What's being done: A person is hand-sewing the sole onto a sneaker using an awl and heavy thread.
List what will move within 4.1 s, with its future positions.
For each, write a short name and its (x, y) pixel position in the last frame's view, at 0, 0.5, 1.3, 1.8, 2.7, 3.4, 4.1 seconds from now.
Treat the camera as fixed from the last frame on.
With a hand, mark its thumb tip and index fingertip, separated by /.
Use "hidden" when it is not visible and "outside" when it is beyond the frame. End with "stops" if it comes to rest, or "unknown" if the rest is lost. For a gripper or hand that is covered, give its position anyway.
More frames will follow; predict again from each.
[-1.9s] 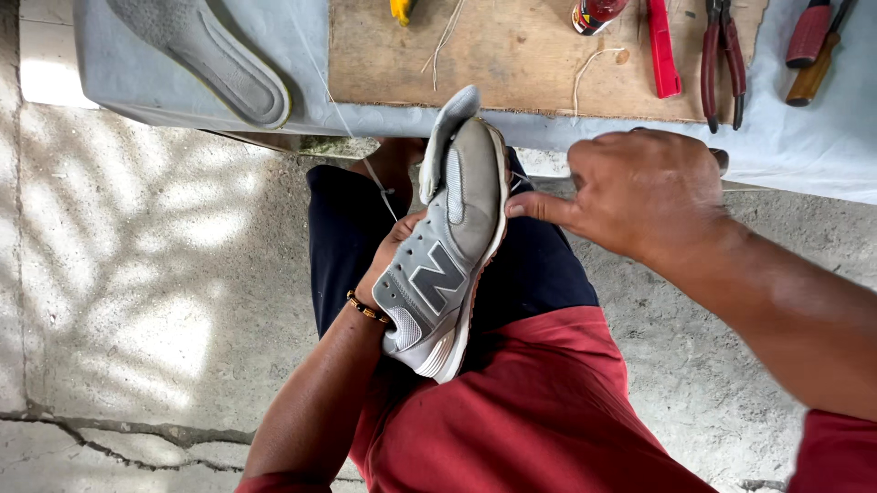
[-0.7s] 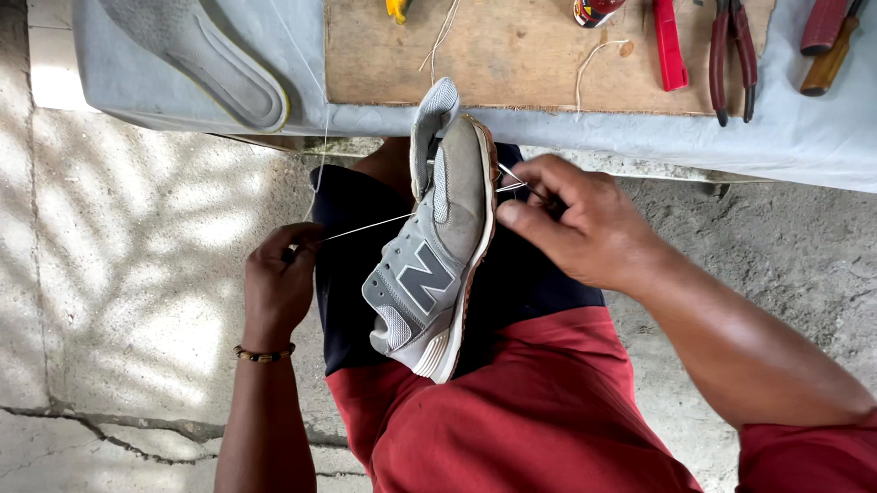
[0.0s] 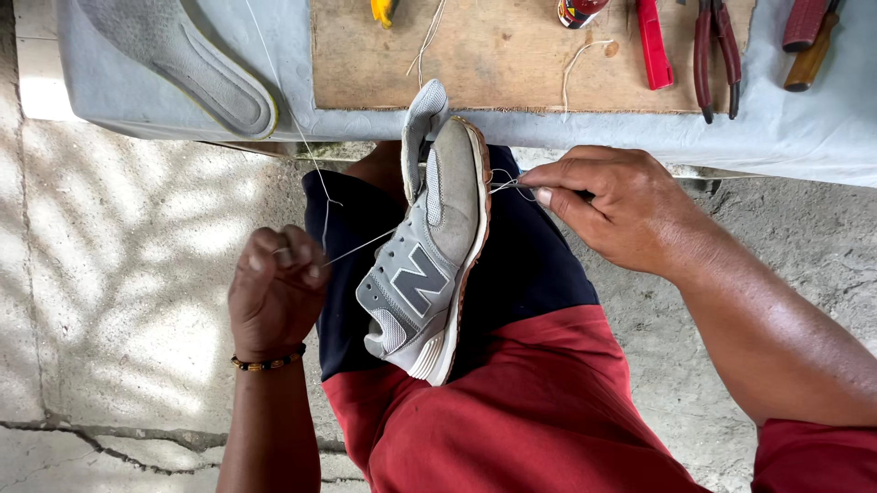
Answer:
gray New Balance sneaker: (430, 255) (430, 255) (431, 257) (430, 257) (427, 255) (433, 259) (400, 264)
wooden-handled sewing awl: (569, 193) (567, 197) (688, 197) (545, 181) (527, 200) (556, 196) (539, 190)
long white sewing thread: (356, 248) (338, 222) (350, 209) (353, 208) (369, 243) (361, 245) (357, 186)
left hand: (258, 255)/(278, 265) (321, 255)/(333, 254) (373, 263)/(379, 258) (389, 261)/(403, 263) (357, 254)/(338, 278) (353, 257)/(340, 261) (443, 251)/(442, 244)
right hand: (543, 184)/(518, 174) (538, 195)/(518, 187) (745, 155)/(738, 28) (525, 186)/(519, 188) (466, 225)/(512, 207) (500, 208)/(507, 176) (539, 188)/(524, 191)

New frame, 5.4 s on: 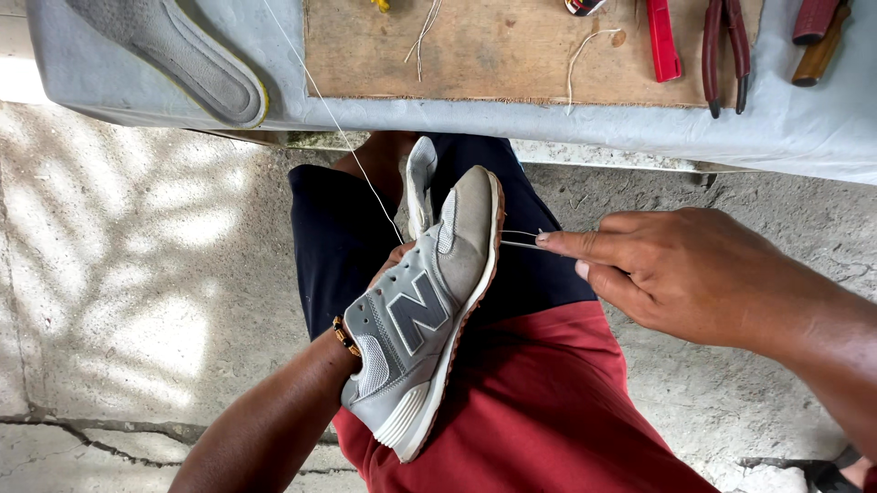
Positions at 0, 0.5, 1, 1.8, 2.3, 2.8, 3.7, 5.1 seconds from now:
gray New Balance sneaker: (426, 304) (436, 310) (424, 278) (429, 268) (436, 270) (444, 264) (430, 254) (432, 255)
wooden-handled sewing awl: (565, 251) (534, 257) (536, 224) (538, 214) (588, 214) (603, 192) (530, 199) (579, 201)
long white sewing thread: (380, 200) (378, 198) (370, 189) (345, 221) (353, 207) (359, 203) (372, 192) (354, 237)
left hand: (449, 277)/(456, 265) (457, 271)/(473, 275) (430, 265)/(432, 260) (276, 276)/(292, 269) (437, 260)/(449, 262) (443, 245)/(456, 233) (434, 240)/(429, 252) (280, 253)/(278, 287)
right hand: (594, 271)/(544, 240) (573, 273)/(525, 251) (560, 244)/(512, 214) (563, 225)/(520, 204) (509, 232)/(522, 235) (501, 227)/(554, 227) (468, 221)/(507, 204) (557, 210)/(533, 206)

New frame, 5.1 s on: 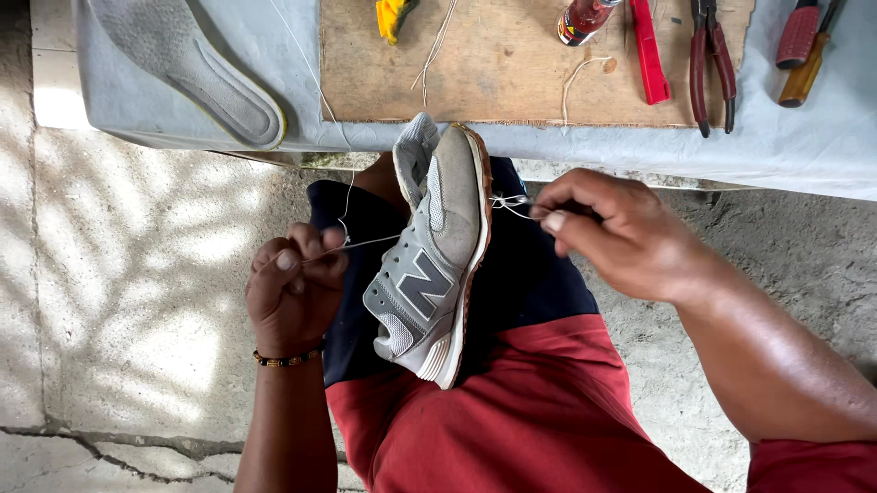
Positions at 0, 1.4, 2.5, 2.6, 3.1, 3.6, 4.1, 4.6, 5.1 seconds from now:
gray New Balance sneaker: (434, 260) (434, 259) (430, 263) (430, 264) (431, 264) (433, 262) (447, 259) (417, 287) (419, 289)
wooden-handled sewing awl: (573, 208) (593, 247) (516, 209) (516, 210) (509, 213) (554, 208) (545, 188) (560, 246) (559, 246)
long white sewing thread: (362, 242) (368, 202) (358, 209) (358, 210) (369, 236) (351, 212) (380, 188) stops
left hand: (292, 259)/(290, 291) (407, 247)/(402, 247) (381, 243)/(362, 270) (376, 242)/(358, 270) (347, 244)/(313, 280) (363, 249)/(342, 234) (447, 266)/(455, 235) (443, 274)/(448, 250) (416, 293)/(417, 278)
right hand: (552, 217)/(529, 214) (607, 201)/(585, 214) (467, 233)/(512, 216) (466, 235)/(515, 220) (466, 236)/(514, 225) (557, 160)/(554, 138) (531, 200)/(520, 174) (556, 266)/(523, 225) (558, 259)/(524, 227)

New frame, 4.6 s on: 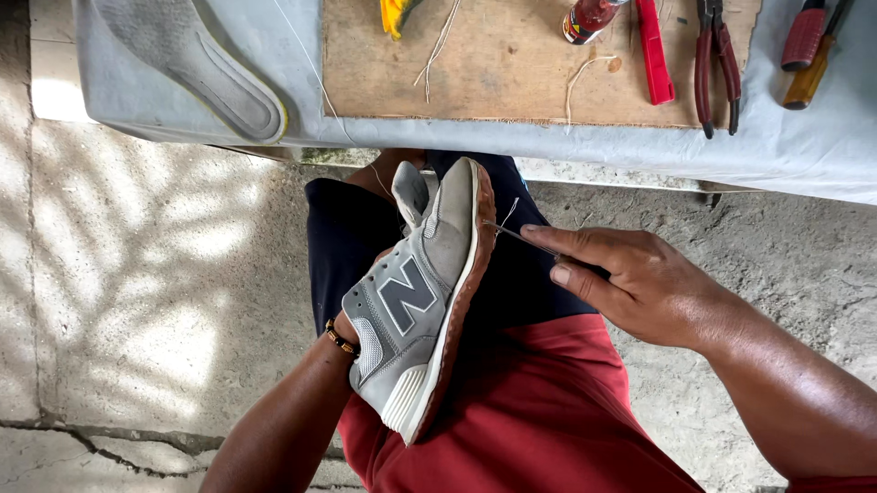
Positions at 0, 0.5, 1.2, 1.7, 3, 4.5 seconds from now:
gray New Balance sneaker: (418, 292) (419, 292) (436, 297) (446, 301) (425, 294) (440, 295)
wooden-handled sewing awl: (562, 255) (561, 254) (549, 246) (539, 248) (545, 229) (542, 241)
long white sewing thread: (380, 182) (380, 185) (388, 198) (386, 199) (366, 220) (384, 212)
left hand: (444, 280)/(449, 255) (416, 297)/(417, 282) (423, 293)/(418, 286) (426, 292)/(416, 290) (325, 264)/(336, 262) (403, 258)/(413, 246)
right hand: (558, 275)/(526, 232) (560, 267)/(526, 234) (595, 267)/(542, 238) (574, 262)/(527, 242) (554, 238)/(524, 226) (512, 245)/(537, 252)

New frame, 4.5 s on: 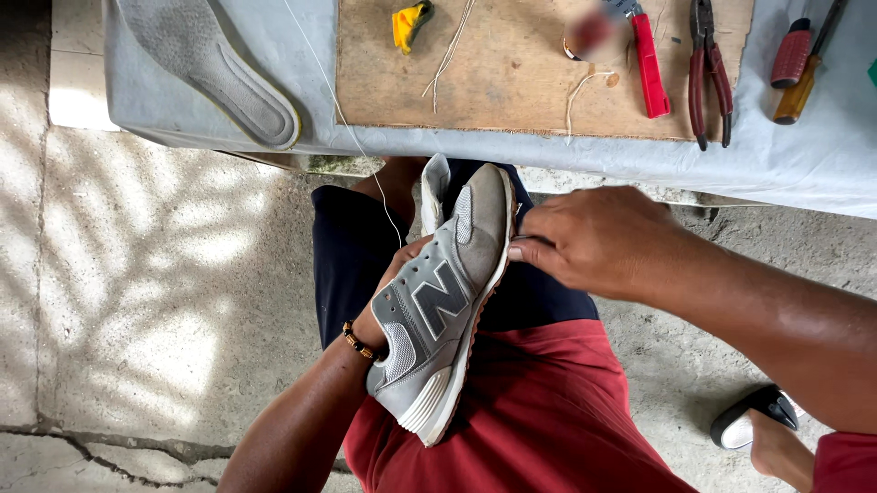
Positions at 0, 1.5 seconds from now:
gray New Balance sneaker: (441, 296) (450, 267)
wooden-handled sewing awl: (541, 237) (534, 214)
long white sewing thread: (388, 214) (390, 247)
left hand: (406, 259)/(415, 248) (374, 260)/(384, 253)
right hand: (513, 241)/(536, 249) (483, 225)/(515, 227)

